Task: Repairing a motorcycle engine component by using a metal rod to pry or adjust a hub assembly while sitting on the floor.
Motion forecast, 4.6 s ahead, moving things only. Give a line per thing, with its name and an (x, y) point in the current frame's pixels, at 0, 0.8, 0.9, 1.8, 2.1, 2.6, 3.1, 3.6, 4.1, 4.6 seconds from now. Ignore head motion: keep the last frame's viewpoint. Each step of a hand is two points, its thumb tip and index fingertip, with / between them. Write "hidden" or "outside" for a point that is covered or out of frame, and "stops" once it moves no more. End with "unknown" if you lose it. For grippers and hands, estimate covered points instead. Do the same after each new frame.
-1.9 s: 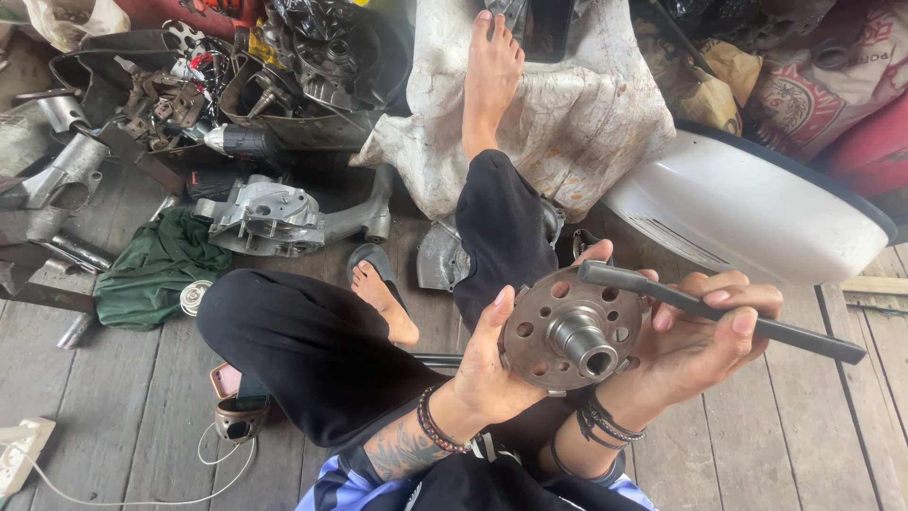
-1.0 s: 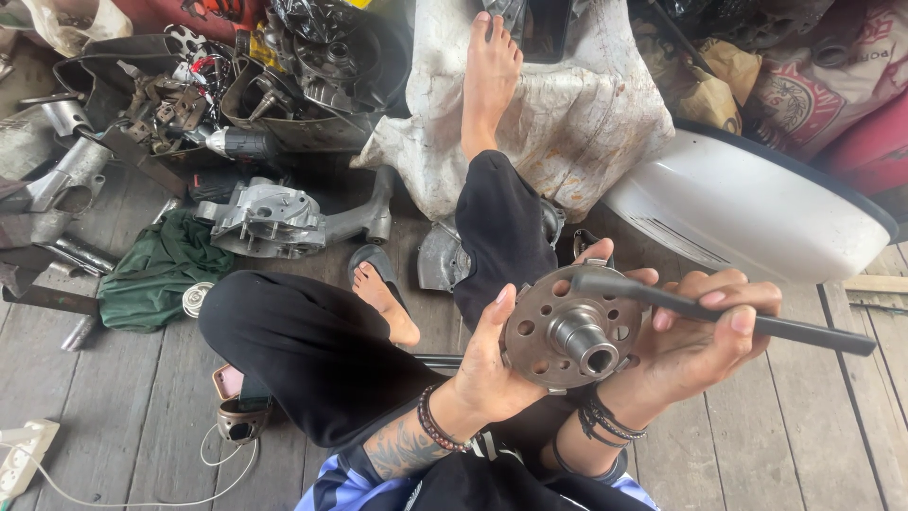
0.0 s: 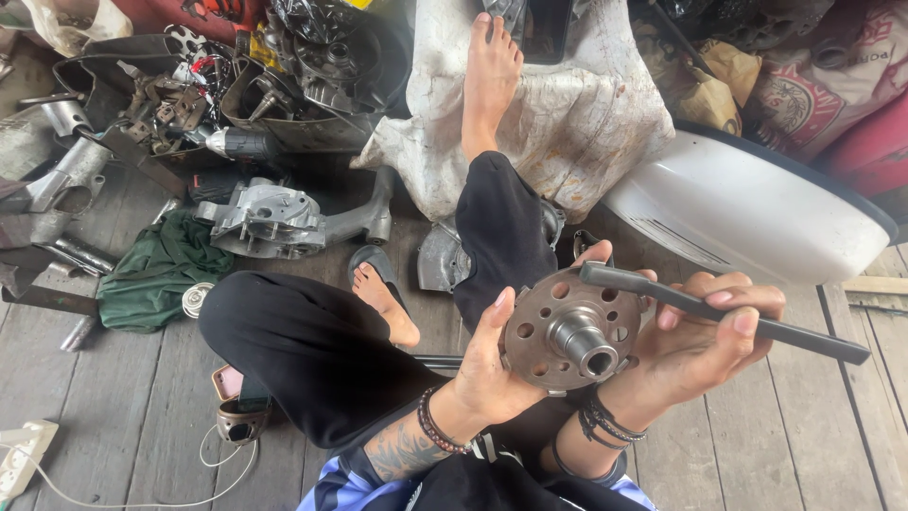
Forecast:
round perforated metal clutch hub: (575, 331) (585, 339) (588, 340) (597, 343) (594, 339) stops
dark bent metal rod: (726, 317) (724, 319) (708, 323) (725, 319) (717, 318) (720, 325) (723, 318) stops
left hand: (513, 282)/(602, 254) (536, 294)/(619, 260) (541, 290)/(627, 262) (562, 293)/(633, 265) (548, 313)/(628, 266) (548, 303)/(612, 270) (537, 284)/(615, 276) (537, 289)/(621, 273) (540, 286)/(619, 271) (543, 294)/(623, 273)
right hand: (751, 312)/(714, 309) (745, 313)/(711, 315) (735, 318)/(703, 322) (741, 311)/(712, 316) (732, 313)/(704, 318) (732, 313)/(702, 320) (745, 313)/(712, 317) (750, 311)/(720, 313) (756, 311)/(723, 313) (758, 315)/(719, 314)

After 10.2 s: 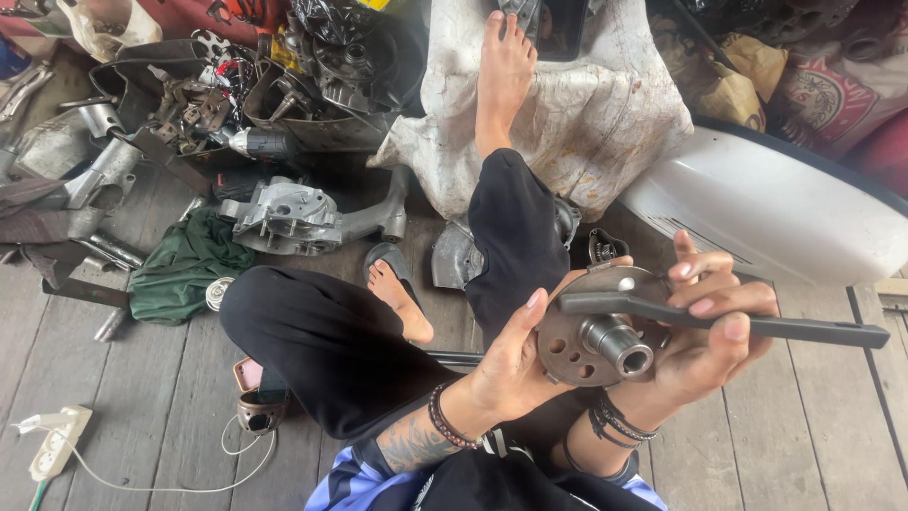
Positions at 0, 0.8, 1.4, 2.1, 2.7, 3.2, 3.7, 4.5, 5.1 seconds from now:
dark bent metal rod: (725, 322) (715, 324) (736, 323) (748, 312) (759, 312) (749, 314) (748, 315) stops
left hand: (542, 288)/(626, 267) (557, 292)/(636, 266) (549, 286)/(636, 272) (550, 300)/(621, 291) (548, 298)/(620, 278) (546, 291)/(622, 265) stops
right hand: (742, 314)/(703, 317) (739, 320)/(703, 322) (757, 312)/(719, 315) (773, 303)/(743, 307) (781, 304)/(751, 313) (774, 303)/(743, 311) (767, 304)/(740, 307) (763, 301)/(730, 306) (760, 305)/(724, 311)

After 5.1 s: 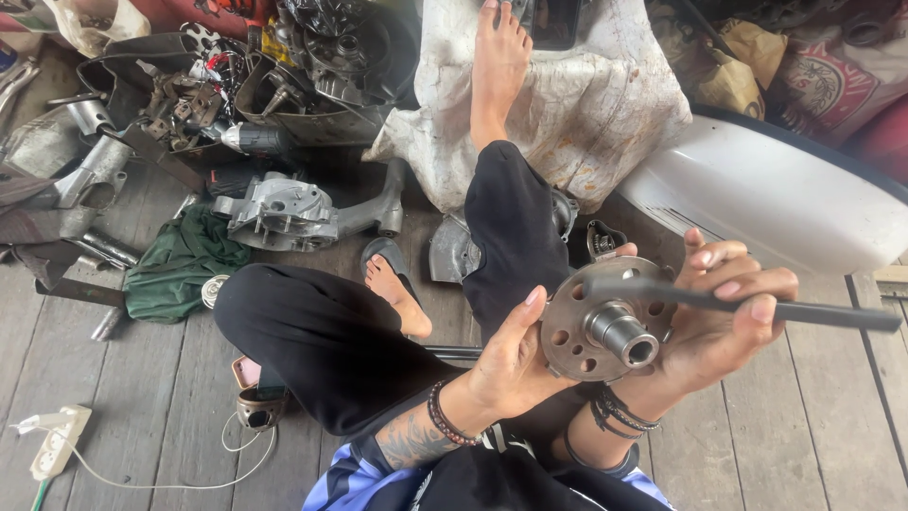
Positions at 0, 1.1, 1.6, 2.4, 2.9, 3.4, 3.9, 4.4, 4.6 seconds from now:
dark bent metal rod: (742, 305) (733, 298) (737, 304) (725, 298) (745, 294) (732, 301) (735, 303) (750, 297) (728, 305)

